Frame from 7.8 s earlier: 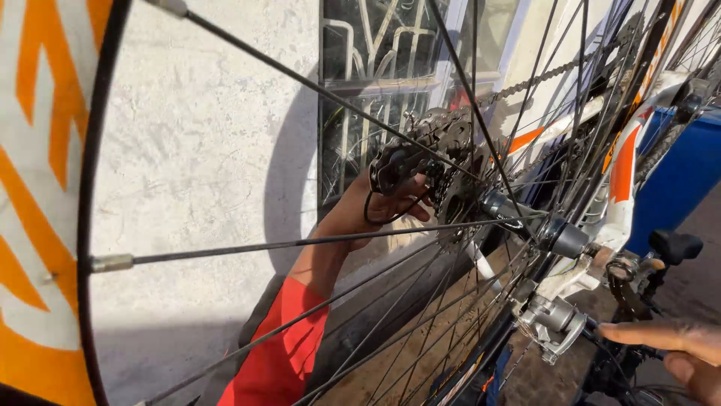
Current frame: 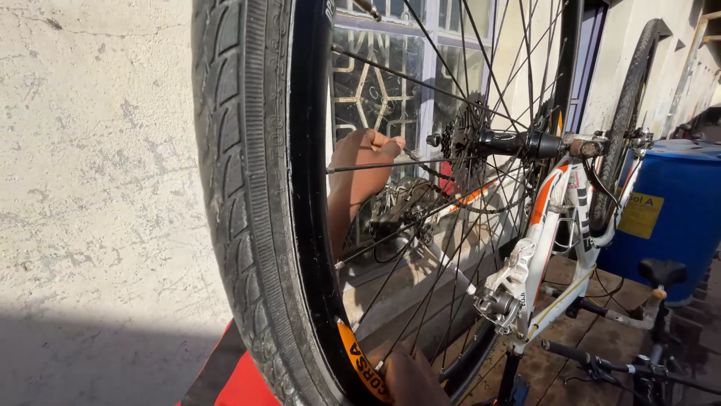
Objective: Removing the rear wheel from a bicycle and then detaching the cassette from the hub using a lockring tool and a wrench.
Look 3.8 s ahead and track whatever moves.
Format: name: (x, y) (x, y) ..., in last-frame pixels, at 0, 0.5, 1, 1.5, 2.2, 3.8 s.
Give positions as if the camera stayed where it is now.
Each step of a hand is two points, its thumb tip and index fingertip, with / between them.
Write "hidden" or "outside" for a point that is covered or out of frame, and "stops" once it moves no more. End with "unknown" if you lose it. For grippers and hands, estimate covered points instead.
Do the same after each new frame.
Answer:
black bicycle wheel with orange decals: hidden (509, 161) (489, 169) (398, 165) (286, 269) outside
bicycle chain: (434, 175) (506, 227) (506, 227) (506, 227) (506, 227) hidden
left hand: (396, 141)/(394, 149) (472, 226)/(483, 245) (451, 219)/(466, 243) (384, 241)/(396, 268) outside outside

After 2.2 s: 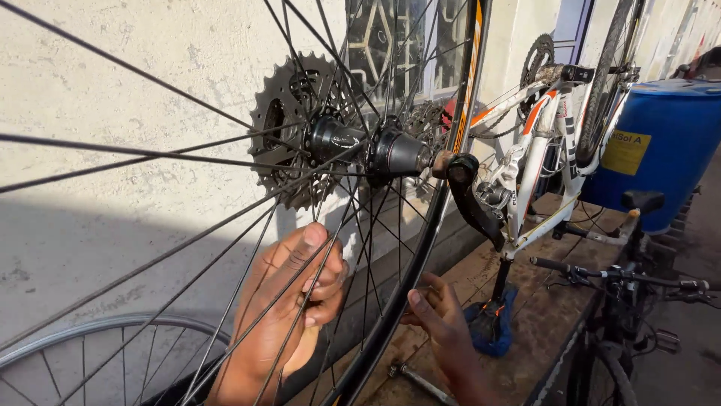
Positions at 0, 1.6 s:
black bicycle wheel with orange decals: (344, 144) outside
left hand: (316, 230)/(339, 274) outside
right hand: (416, 292)/(417, 275) outside

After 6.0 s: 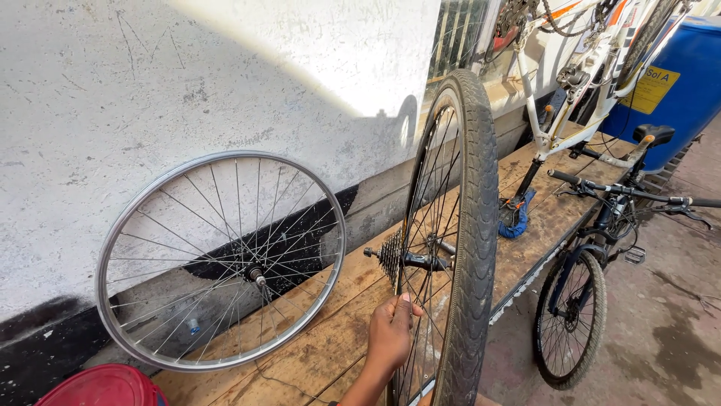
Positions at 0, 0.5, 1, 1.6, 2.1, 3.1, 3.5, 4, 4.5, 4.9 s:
black bicycle wheel with orange decals: (439, 262) (439, 262) (438, 265) (433, 267) (419, 276) (398, 284) (391, 281) (405, 280) (408, 278) (417, 277)
left hand: (402, 294)/(421, 313) (404, 295)/(421, 315) (404, 296)/(422, 317) (400, 303)/(416, 320) (344, 301)/(366, 301) (352, 274)/(356, 273) stops

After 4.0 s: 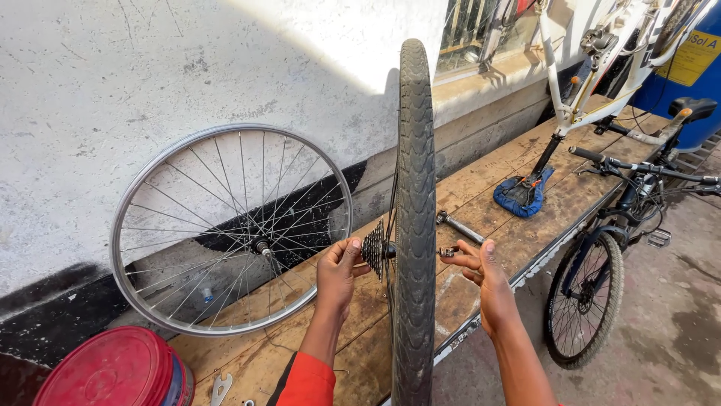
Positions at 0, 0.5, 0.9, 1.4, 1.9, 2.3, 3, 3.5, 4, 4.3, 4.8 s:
quick-release skewer with gold lever: (447, 251) (448, 249) hidden hidden hidden hidden hidden hidden (454, 251) (453, 238) (457, 231)
right hand: (491, 240)/(441, 257) (497, 244)/(448, 255) (494, 240)/(454, 235) (493, 239)/(439, 242) (508, 245)/(445, 241) (489, 252)/(445, 251) (500, 243)/(453, 241) (491, 245)/(449, 254) (489, 241)/(439, 243) (489, 242)/(448, 237) (466, 241)/(450, 232)

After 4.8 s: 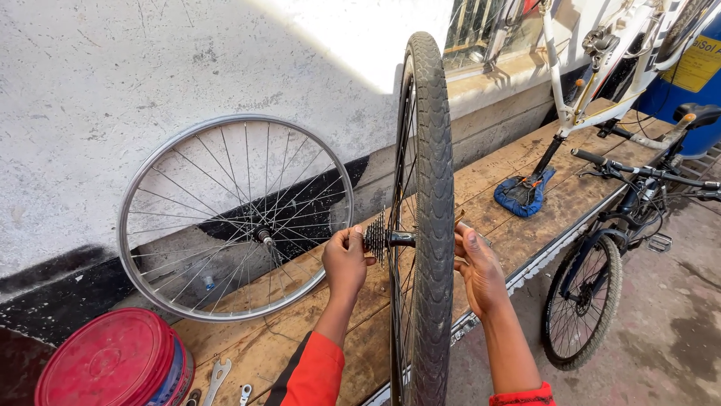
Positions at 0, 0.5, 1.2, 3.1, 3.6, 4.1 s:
black bicycle wheel with orange decals: (419, 239) (435, 241) (415, 233) (491, 266) (483, 247) (427, 207)
quick-release skewer with gold lever: (458, 223) (477, 231) (500, 240) hidden hidden hidden
left hand: (357, 232)/(361, 236) (358, 232)/(364, 235) (382, 219)/(396, 219) (415, 197)/(429, 195) (372, 221)/(381, 219) (331, 216)/(342, 220)
right hand: (467, 233)/(451, 225) (454, 245)/(455, 236) (520, 238)/(522, 236) unknown

